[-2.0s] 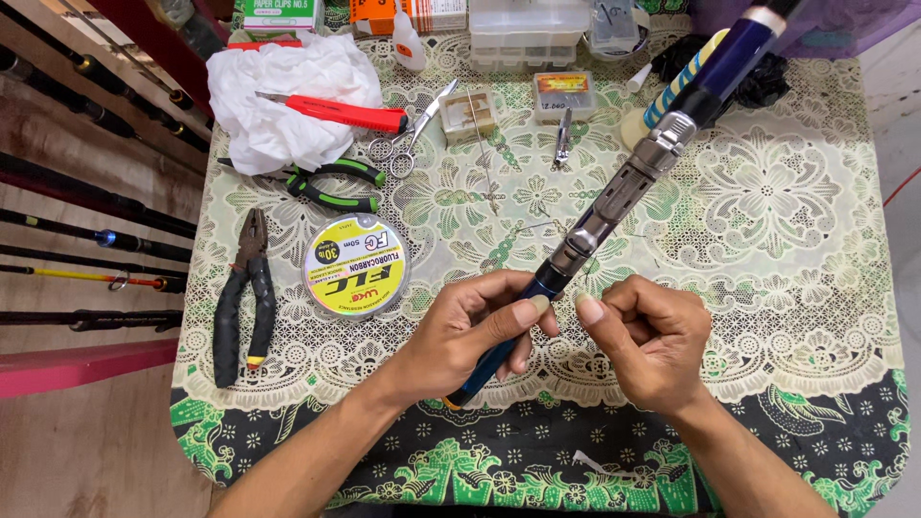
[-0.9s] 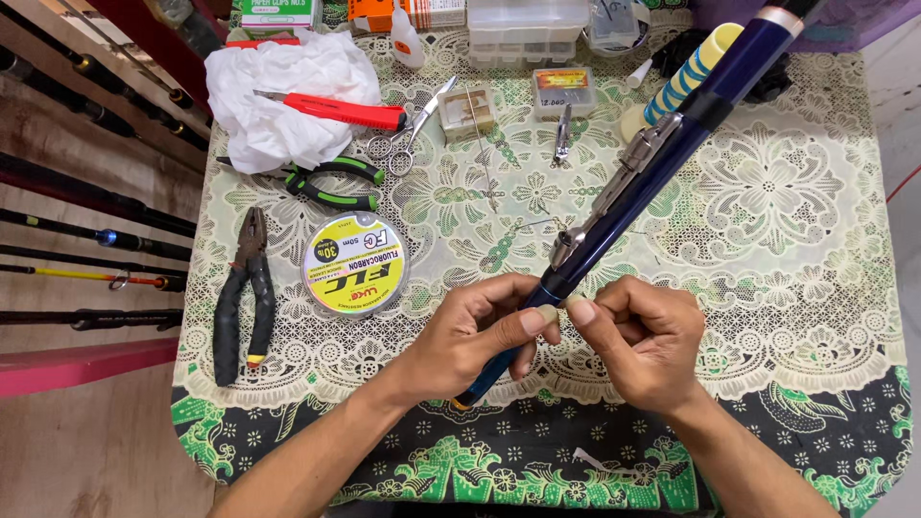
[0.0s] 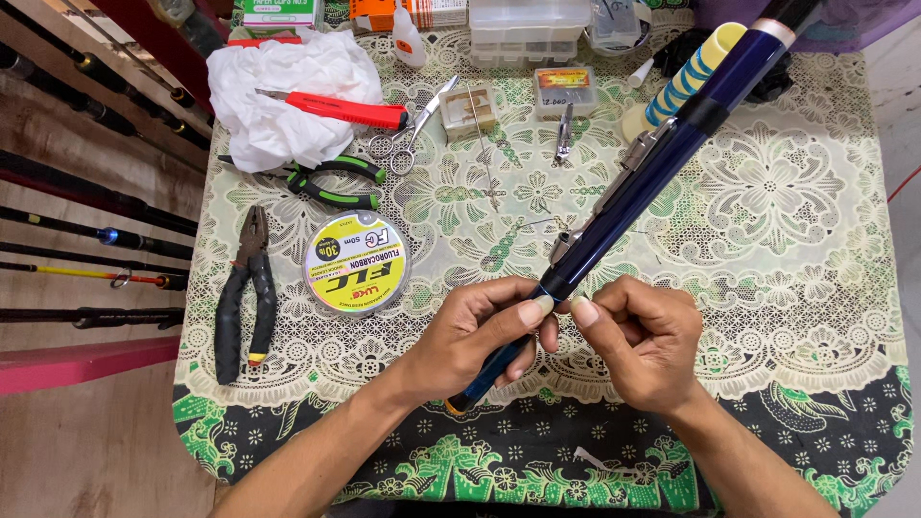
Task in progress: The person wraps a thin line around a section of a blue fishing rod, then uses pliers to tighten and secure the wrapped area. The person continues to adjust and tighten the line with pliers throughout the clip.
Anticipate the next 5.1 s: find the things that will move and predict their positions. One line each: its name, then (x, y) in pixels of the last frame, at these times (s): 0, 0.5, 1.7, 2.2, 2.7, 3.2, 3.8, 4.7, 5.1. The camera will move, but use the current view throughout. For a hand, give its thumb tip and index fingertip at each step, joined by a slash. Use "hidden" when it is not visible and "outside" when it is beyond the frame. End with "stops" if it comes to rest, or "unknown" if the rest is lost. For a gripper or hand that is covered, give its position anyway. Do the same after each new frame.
blue telescopic fishing rod: (630, 194) (618, 198) (554, 172) (573, 191) (577, 189) (564, 188) (553, 187) stops
long thin metal needle: (482, 148) (482, 148) (482, 148) (482, 148) (476, 139) (456, 163) (436, 243) stops
left hand: (537, 306)/(567, 310) (548, 317)/(546, 335) (517, 280)/(496, 308) (529, 310)/(532, 315) (525, 306)/(508, 336) (514, 303)/(501, 332) (507, 291)/(493, 317) (508, 292)/(495, 325) (508, 292)/(494, 325)
right hand: (575, 306)/(597, 341) (563, 311)/(587, 343) (584, 267)/(577, 219) (567, 154)/(568, 153) (475, 167)/(488, 165) (451, 182)/(456, 185) (445, 237)/(443, 236) stops

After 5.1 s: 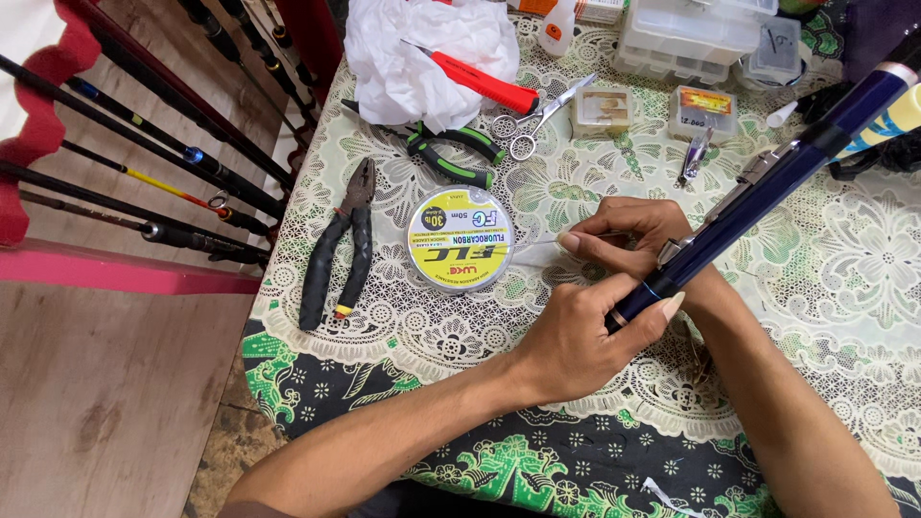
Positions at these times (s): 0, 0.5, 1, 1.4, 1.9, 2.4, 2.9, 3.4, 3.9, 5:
blue telescopic fishing rod: (758, 201) (763, 194) (760, 178) (755, 173) (747, 180) (753, 183) (754, 185) (738, 194) (742, 195) (723, 200)
long thin metal needle: (551, 240) (561, 232) (689, 201) (699, 249) (713, 315) (703, 311) (705, 314) (703, 298) (556, 263) (523, 253)
left hand: (671, 304)/(631, 334) (670, 295)/(634, 327) (663, 300)/(637, 306) (659, 293)/(630, 294) (653, 293)/(623, 293) (654, 294)/(630, 293) (655, 296)/(629, 296) (653, 296)/(628, 304) (625, 313)/(610, 327) (617, 320)/(621, 290)
right hand: (567, 235)/(568, 237) (580, 230)/(578, 231) (746, 222)/(748, 231) (841, 324)/(840, 331) (765, 347)/(775, 339) (753, 339)/(764, 333) (755, 340)/(768, 335) (758, 328)/(764, 323) (594, 270)/(602, 267) (548, 256)/(554, 254)

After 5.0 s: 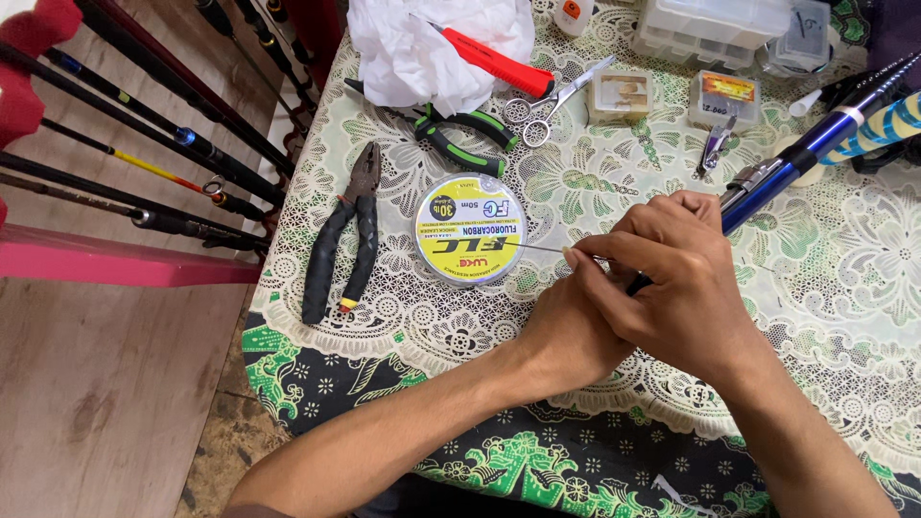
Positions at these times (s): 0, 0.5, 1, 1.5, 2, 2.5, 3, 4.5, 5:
long thin metal needle: (544, 249) (545, 249) (585, 242) (655, 283) (714, 317) (714, 316) (716, 316) (549, 256) (543, 252)
left hand: (635, 318)/(639, 286) (633, 318)/(639, 288) (654, 302)/(630, 306) (668, 294)/(638, 293) (671, 294)/(638, 291) (670, 297)/(639, 294) (671, 296)/(639, 293) (631, 318)/(642, 291) (632, 321)/(633, 292)
right hand: (569, 252)/(576, 250) (568, 254)/(580, 254) (624, 249)/(635, 253) (812, 360)/(813, 365) (766, 356)/(783, 353) (768, 349)/(780, 351) (769, 352)/(782, 351) (578, 263)/(588, 255) (570, 257)/(579, 255)

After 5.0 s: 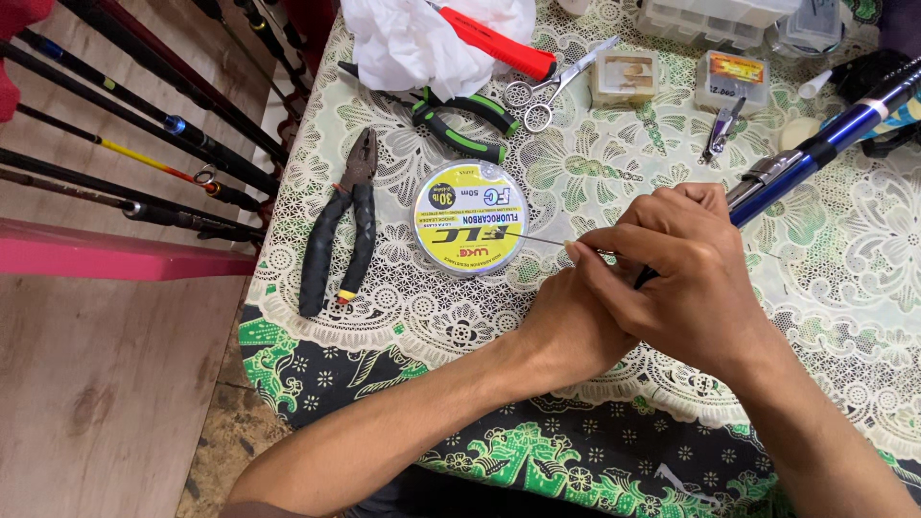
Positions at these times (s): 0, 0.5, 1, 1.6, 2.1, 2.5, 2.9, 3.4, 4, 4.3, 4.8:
blue telescopic fishing rod: (754, 196) (763, 185) (775, 187) (770, 189) (771, 186) (755, 156) (732, 115) (700, 95) (725, 103) (716, 91) (815, 146)
long thin metal needle: (545, 240) (741, 264) (747, 308) (753, 308) (755, 305) (853, 290) (908, 254) (720, 253) (704, 206) (696, 183) (682, 144)
left hand: (636, 310)/(636, 280) (670, 285)/(645, 283) (678, 288)/(648, 286) (680, 289)/(648, 286) (680, 288)/(648, 285) (685, 266)/(656, 272) (683, 238)/(639, 267) (665, 212)/(627, 252) (666, 243)/(656, 246) (659, 239)/(653, 240) (728, 307)/(720, 284)
right hand: (573, 245)/(582, 243) (803, 308)/(818, 305) (784, 347)/(793, 350) (783, 347)/(793, 344) (786, 342)/(793, 341) (880, 328)/(870, 337) (849, 308)/(840, 312) (698, 307)/(696, 314) (635, 156)/(636, 175) (652, 164)/(651, 169) (723, 329)/(752, 307)

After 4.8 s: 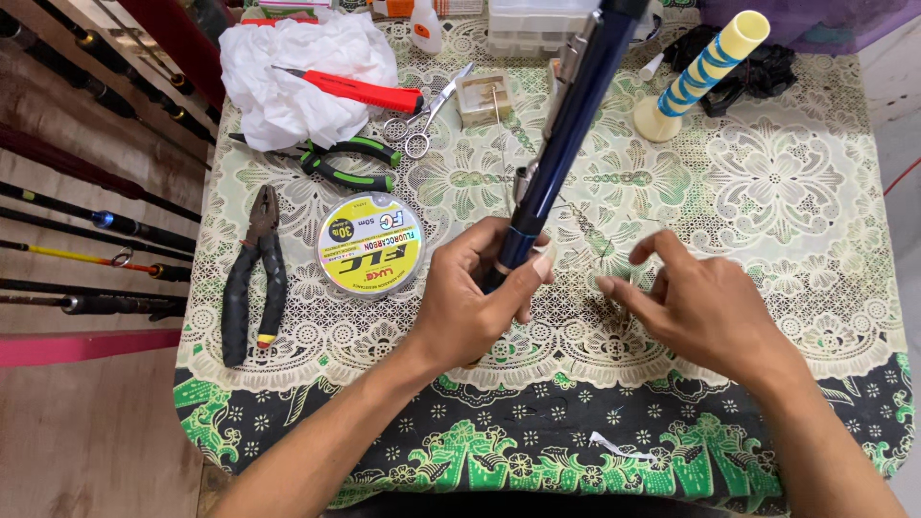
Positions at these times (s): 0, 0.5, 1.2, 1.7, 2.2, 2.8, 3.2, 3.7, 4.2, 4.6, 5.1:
blue telescopic fishing rod: (571, 122) (608, 122) (627, 164) (619, 169) (619, 173) (620, 173) (619, 172) (619, 173) (619, 174) (620, 173) (603, 145)
brass nail clipper: hidden hidden (675, 266) (612, 254) (602, 264) (600, 264) (599, 265) (599, 266) (600, 265) (600, 265) (650, 247)
left hand: (550, 267)/(548, 250) (563, 276)/(567, 249) (573, 286)/(568, 301) (569, 284)/(573, 284) (568, 284)/(578, 252) (567, 282)/(579, 251) (569, 283)/(579, 248) (567, 283)/(581, 250) (563, 283)/(578, 249) (563, 282)/(579, 252) (557, 271)/(553, 222)
right hand: (602, 291)/(630, 267) (604, 300)/(620, 299) (678, 285)/(681, 263) (613, 279)/(637, 232) (599, 298)/(627, 251) (598, 297)/(622, 250) (598, 300)/(621, 254) (602, 294)/(622, 255) (597, 293)/(618, 256) (594, 292)/(613, 258) (636, 266)/(663, 222)

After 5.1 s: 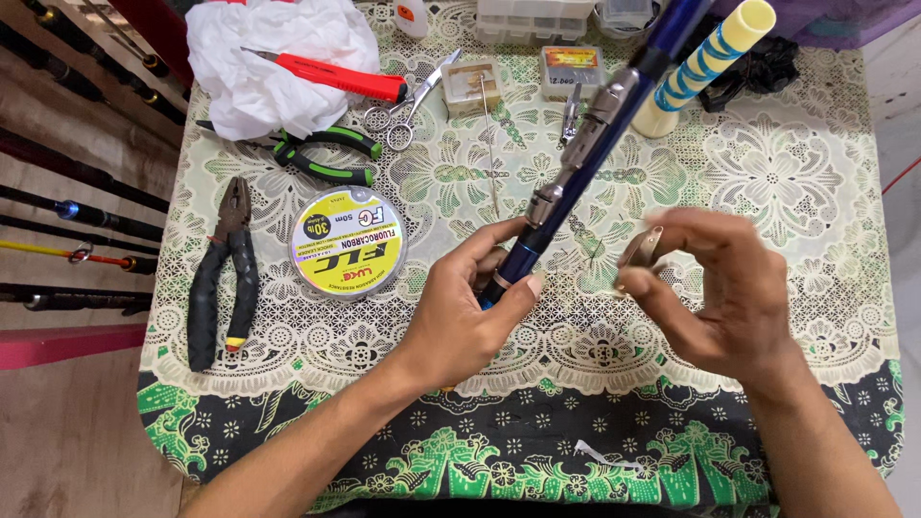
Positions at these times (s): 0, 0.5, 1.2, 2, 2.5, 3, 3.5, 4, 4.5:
blue telescopic fishing rod: (593, 144) (559, 128) (602, 141) (578, 142) stops
brass nail clipper: (640, 255) (597, 279) (593, 304) (634, 251) (641, 262) (642, 277) (638, 282) (634, 282) (631, 283)
left hand: (541, 280)/(539, 225) (545, 278)/(547, 240) (558, 291)/(554, 286) (550, 288)/(550, 248) (552, 285)/(546, 263) (557, 288)/(550, 284) (555, 287)/(545, 258) (557, 283)/(553, 273) (556, 283)/(548, 276)
right hand: (625, 275)/(655, 229) (582, 290)/(572, 265) (563, 295)/(568, 290) (623, 274)/(620, 271) (648, 278)/(633, 272) (646, 299)/(633, 287) (642, 301)/(630, 291) (636, 305)/(625, 292) (632, 303)/(622, 293)

